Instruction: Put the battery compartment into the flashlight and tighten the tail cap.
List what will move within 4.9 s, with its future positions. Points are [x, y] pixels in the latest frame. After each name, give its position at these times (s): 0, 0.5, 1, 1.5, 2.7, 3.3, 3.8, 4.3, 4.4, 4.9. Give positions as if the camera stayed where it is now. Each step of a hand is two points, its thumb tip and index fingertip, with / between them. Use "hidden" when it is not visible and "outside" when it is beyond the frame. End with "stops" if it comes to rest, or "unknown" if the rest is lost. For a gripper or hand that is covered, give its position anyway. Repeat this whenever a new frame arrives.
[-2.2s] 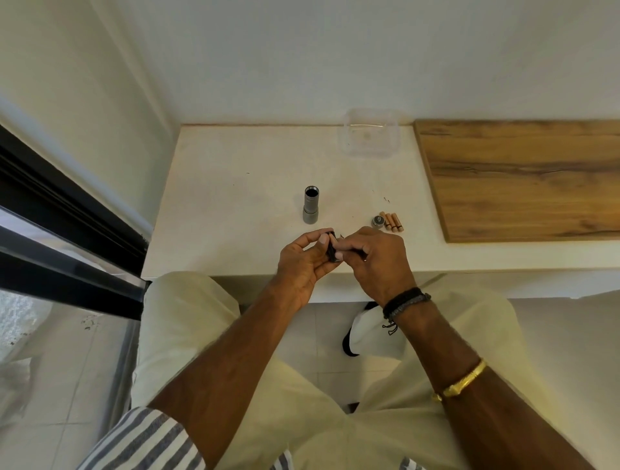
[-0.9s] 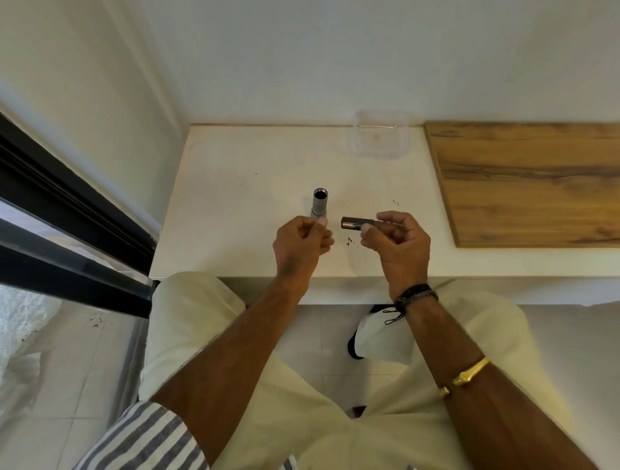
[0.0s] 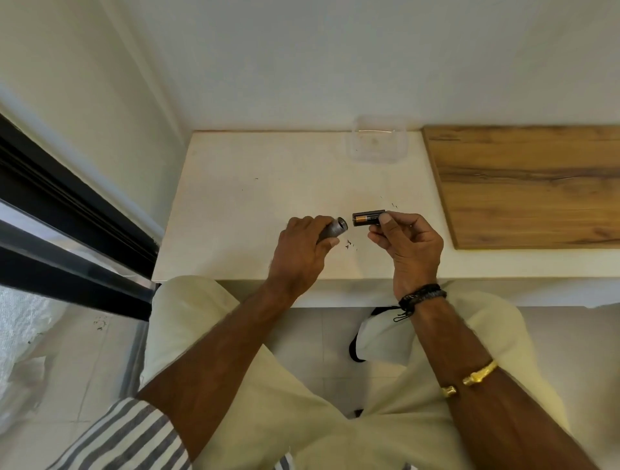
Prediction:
silver flashlight: [327, 231] [331, 239] [327, 240] [328, 240] [326, 251] [326, 248] [327, 251] [327, 251] [329, 253] [332, 255]
black battery holder with batteries: [369, 218] [352, 232] hidden hidden hidden hidden hidden hidden hidden hidden
silver tail cap: hidden hidden [387, 227] [377, 226] [348, 247] [349, 243] [349, 246] [351, 246] [352, 249] [356, 251]
left hand: [333, 235]/[330, 223] [338, 241]/[337, 228] [331, 242]/[331, 229] [330, 243]/[332, 229] [330, 251]/[332, 243] [328, 249]/[332, 238] [330, 253]/[333, 240] [333, 253]/[332, 244] [336, 255]/[336, 244] [338, 256]/[338, 245]
right hand: [383, 219]/[385, 215] [357, 234]/[357, 231] [388, 231]/[393, 216] [372, 231]/[376, 220] [352, 253]/[348, 236] [345, 250]/[347, 232] [350, 249]/[349, 241] [352, 247]/[351, 244] [354, 236]/[357, 258] [356, 233]/[356, 258]

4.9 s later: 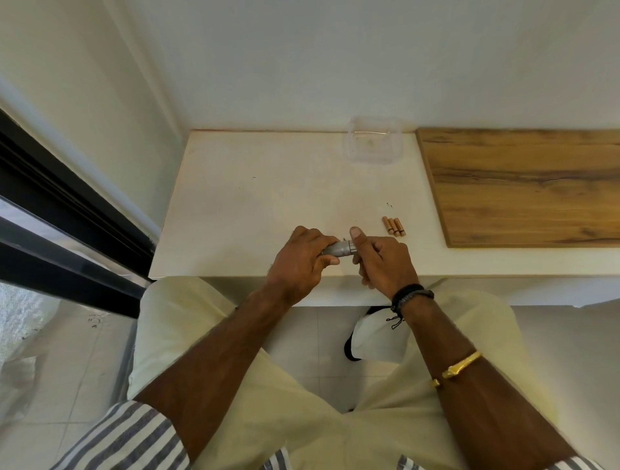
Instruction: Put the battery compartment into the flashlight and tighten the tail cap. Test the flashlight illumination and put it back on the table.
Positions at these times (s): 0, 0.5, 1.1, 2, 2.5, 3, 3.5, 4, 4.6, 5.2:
silver flashlight: [328, 251] [328, 250] [327, 250] [330, 245] [366, 247] [370, 239] [370, 241] [364, 237] [384, 220] [384, 231]
silver tail cap: [353, 247] [352, 246] [348, 245] [350, 236] [393, 238] [401, 235] [401, 236] [387, 223] [414, 212] [414, 222]
left hand: [334, 253]/[334, 242] [334, 251]/[334, 241] [330, 251]/[331, 245] [340, 248]/[336, 235] [269, 210]/[302, 225] [252, 207]/[297, 224] [254, 208]/[298, 224] [254, 206]/[299, 222] [248, 208]/[291, 221] [258, 208]/[300, 227]
right hand: [353, 230]/[352, 254] [354, 231]/[350, 244] [345, 247]/[346, 241] [351, 232]/[350, 231] [392, 229]/[382, 227] [399, 229]/[390, 225] [397, 233]/[392, 228] [374, 217]/[373, 209] [393, 203]/[399, 198] [412, 209]/[402, 207]

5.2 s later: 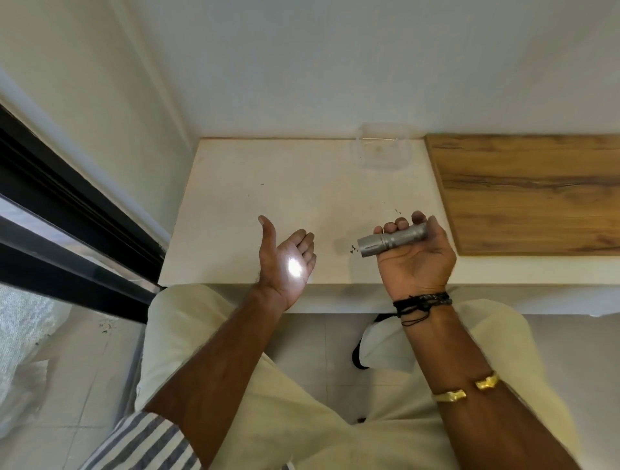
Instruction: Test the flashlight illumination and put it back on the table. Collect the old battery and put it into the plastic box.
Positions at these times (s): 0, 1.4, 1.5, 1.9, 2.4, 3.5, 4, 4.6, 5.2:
silver flashlight: [393, 239] [337, 216] [329, 199] [314, 155] [308, 135] [308, 126] stops
silver tail cap: [424, 231] [349, 200] [336, 184] [318, 142] [308, 123] [308, 109] stops
left hand: [267, 216]/[308, 234] [335, 230]/[331, 217] [328, 217]/[323, 206] [312, 171]/[310, 159] [301, 148]/[309, 141] [300, 132]/[295, 121] [361, 187]/[365, 178] [393, 230]/[396, 226] [383, 227]/[384, 226]
right hand: [422, 217]/[412, 215] [331, 201]/[336, 186] [324, 199]/[335, 179] [312, 158]/[318, 143] [306, 137]/[309, 124] [314, 126]/[323, 111] [392, 171]/[393, 165] [403, 233]/[410, 229] [406, 226]/[404, 225]

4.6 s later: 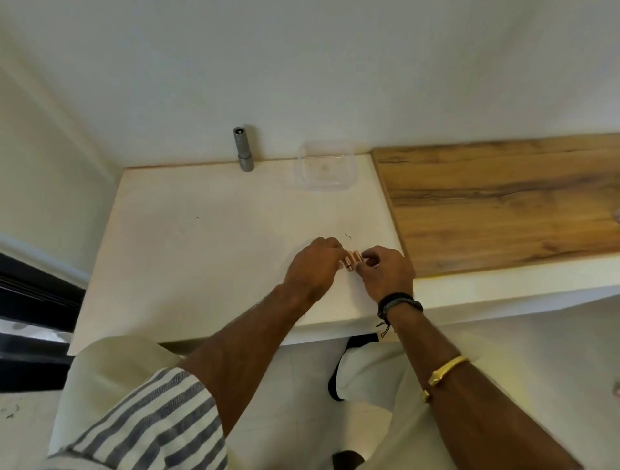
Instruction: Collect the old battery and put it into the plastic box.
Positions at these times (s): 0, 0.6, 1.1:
copper-colored battery: [347, 262] [336, 261] [321, 169]
pair of copper-colored batteries: [356, 258] [353, 253] [333, 161]
left hand: [342, 260]/[346, 253] [331, 256]/[333, 255] [319, 166]/[317, 164]
right hand: [354, 260]/[361, 254] [356, 252]/[354, 251] [336, 162]/[334, 160]

